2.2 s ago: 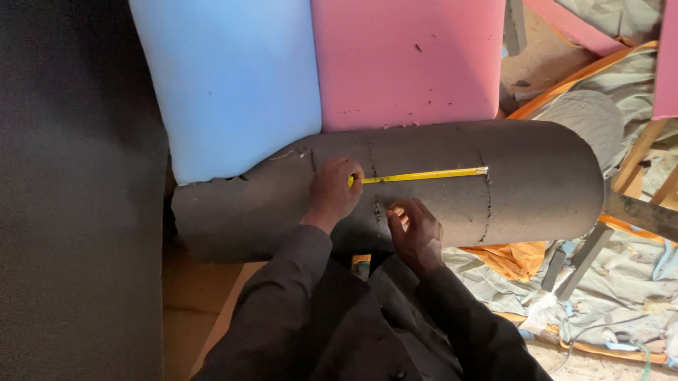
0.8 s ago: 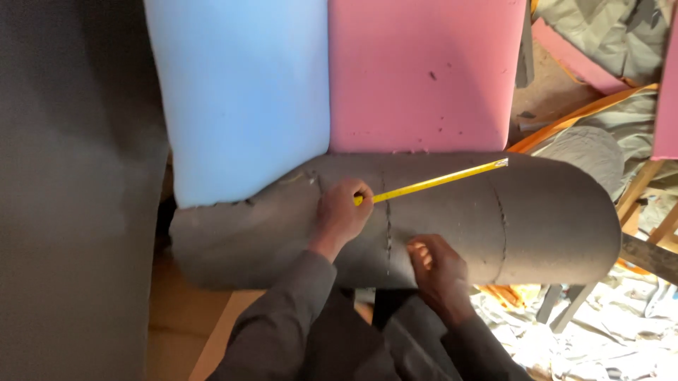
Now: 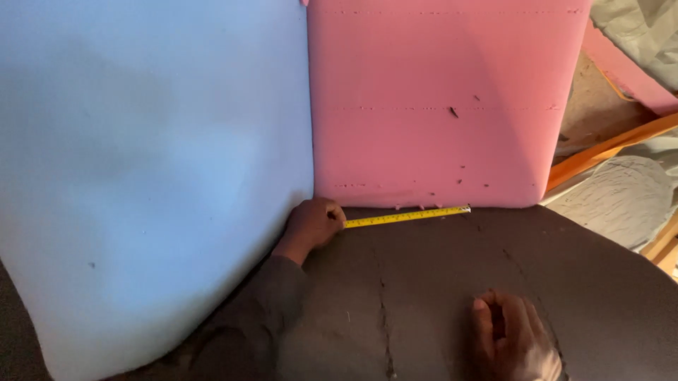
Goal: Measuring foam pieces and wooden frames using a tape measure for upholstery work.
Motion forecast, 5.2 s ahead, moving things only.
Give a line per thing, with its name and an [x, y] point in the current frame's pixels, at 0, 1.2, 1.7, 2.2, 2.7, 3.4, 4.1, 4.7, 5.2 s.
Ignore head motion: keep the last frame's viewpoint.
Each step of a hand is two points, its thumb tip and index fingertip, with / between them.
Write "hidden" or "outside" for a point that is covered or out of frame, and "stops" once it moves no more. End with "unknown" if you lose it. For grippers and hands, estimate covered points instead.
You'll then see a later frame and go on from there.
yellow tape measure: [347, 223] [354, 215] [356, 212] [358, 216] [358, 214] [356, 221] [322, 304] outside outside
left hand: [339, 223]/[344, 222] [343, 210]/[350, 216] [348, 207]/[353, 210] [351, 207]/[355, 211] [346, 202]/[354, 209] [345, 217]/[353, 221] [325, 306]/[332, 307] outside outside

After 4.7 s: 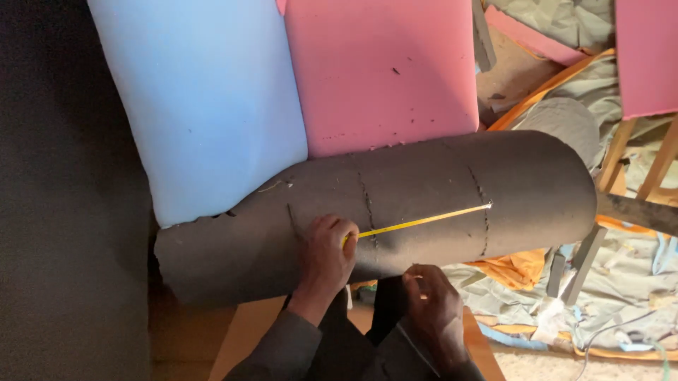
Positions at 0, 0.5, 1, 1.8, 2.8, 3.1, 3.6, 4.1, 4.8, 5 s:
yellow tape measure: [349, 239] [370, 260] [360, 259] [355, 251] [369, 265] [368, 263] [367, 262] [349, 255] stops
left hand: [350, 240]/[352, 242] [367, 263]/[366, 263] [368, 259]/[367, 259] [362, 250]/[362, 252] [367, 266]/[368, 268] [365, 263]/[365, 267] [365, 261]/[364, 262] [363, 254]/[360, 250] [358, 253]/[359, 247] [357, 251]/[357, 245]
right hand: [410, 276]/[408, 274] [453, 277]/[452, 275] [505, 272]/[503, 268] [495, 255]/[495, 254] [460, 283]/[460, 282] [414, 280]/[417, 278] [383, 264]/[387, 262] [384, 268]/[388, 270] [380, 246]/[381, 246] [382, 260]/[379, 261]

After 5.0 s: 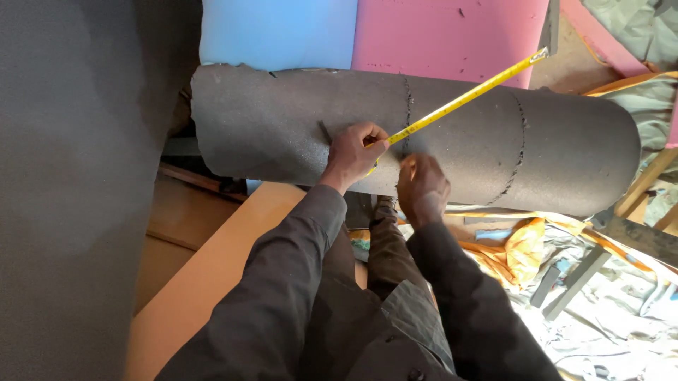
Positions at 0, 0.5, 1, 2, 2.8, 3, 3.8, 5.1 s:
yellow tape measure: [374, 148] [374, 145] [374, 149] [353, 170] [414, 208] [447, 228] [424, 221] [489, 209]
left hand: [387, 145]/[387, 143] [386, 146]/[389, 144] [390, 148]/[388, 146] [359, 175]/[357, 172] [419, 186]/[416, 178] [447, 200]/[439, 193] [409, 206]/[405, 203] [495, 210]/[494, 205]
right hand: [407, 165]/[403, 168] [409, 157]/[409, 159] [401, 185]/[406, 185] [463, 241]/[461, 243] [556, 207]/[552, 206] [587, 197]/[582, 193] [527, 169]/[529, 173] [415, 158]/[408, 155]

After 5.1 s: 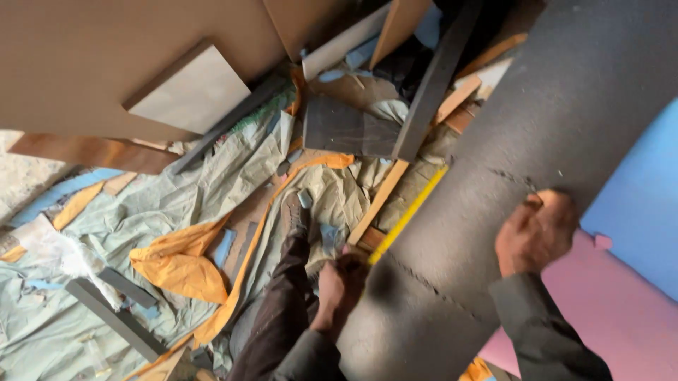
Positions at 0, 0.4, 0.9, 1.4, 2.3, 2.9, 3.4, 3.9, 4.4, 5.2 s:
yellow tape measure: [370, 262] [378, 265] [379, 260] [381, 261] [384, 258] [381, 257] [383, 257] [390, 267] [396, 275] [397, 274]
left hand: [368, 268]/[371, 269] [377, 267]/[376, 271] [377, 261]/[378, 263] [377, 265]/[379, 266] [379, 261]/[383, 262] [375, 259]/[379, 262] [377, 261]/[381, 263] [383, 273]/[386, 269] [388, 283]/[393, 278] [391, 279]/[397, 279]
right hand: [535, 206]/[537, 199] [532, 209]/[536, 203] [545, 206]/[543, 205] [594, 167]/[592, 178] [447, 149]/[454, 156] [452, 149]/[463, 156] [459, 152]/[472, 159] unknown

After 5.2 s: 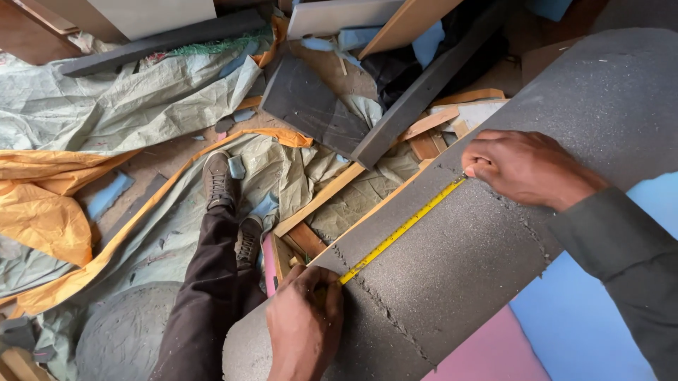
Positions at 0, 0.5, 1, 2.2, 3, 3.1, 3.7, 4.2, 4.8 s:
yellow tape measure: [341, 280] [340, 283] [336, 280] [342, 280] [296, 361] [290, 376] outside outside [254, 330]
left hand: [333, 285]/[338, 287] [333, 285]/[338, 288] [331, 282]/[335, 288] [338, 288]/[338, 286] [311, 335]/[311, 336] [304, 349]/[310, 350] outside outside [314, 346]/[302, 329]
right hand: [471, 167]/[481, 180] [485, 170]/[494, 183] [488, 170]/[494, 185] [455, 330]/[446, 317] [445, 327]/[437, 320] [447, 330]/[442, 324] outside outside outside/[223, 372]

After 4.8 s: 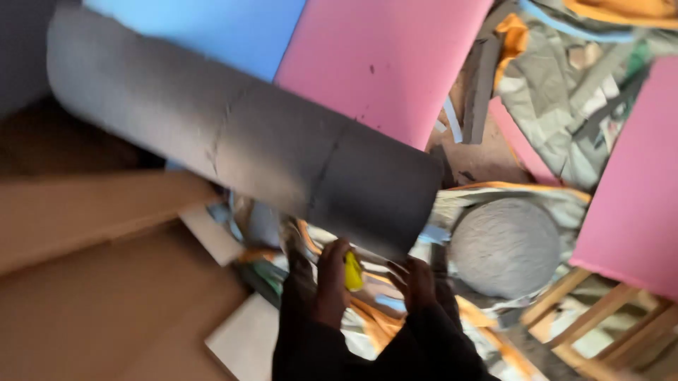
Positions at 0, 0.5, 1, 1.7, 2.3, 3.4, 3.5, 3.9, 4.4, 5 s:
yellow tape measure: [352, 272] [336, 165] [341, 145] [341, 145] [341, 145] [341, 145] [341, 145] [494, 214] [328, 227] [244, 230]
sofa padded with pink, blue and dark gray foam: [302, 87] [302, 87] [302, 87] [305, 102] [323, 114] [382, 148] [376, 142] stops
left hand: [349, 237]/[349, 241] [348, 157]/[346, 149] [348, 162]/[339, 147] [300, 193]/[305, 196] [330, 156]/[327, 155] [409, 252]/[390, 255] [378, 294]/[387, 299] [496, 239]/[514, 204] [335, 239]/[335, 226] [221, 257]/[234, 223]
right hand: [428, 249]/[421, 249] [382, 260]/[374, 258] [374, 259]/[371, 259] [346, 250]/[351, 251] [367, 290]/[372, 288] [498, 304]/[501, 297] [514, 308]/[521, 302] [494, 280]/[492, 282] [362, 254]/[359, 250] [234, 226]/[238, 226]

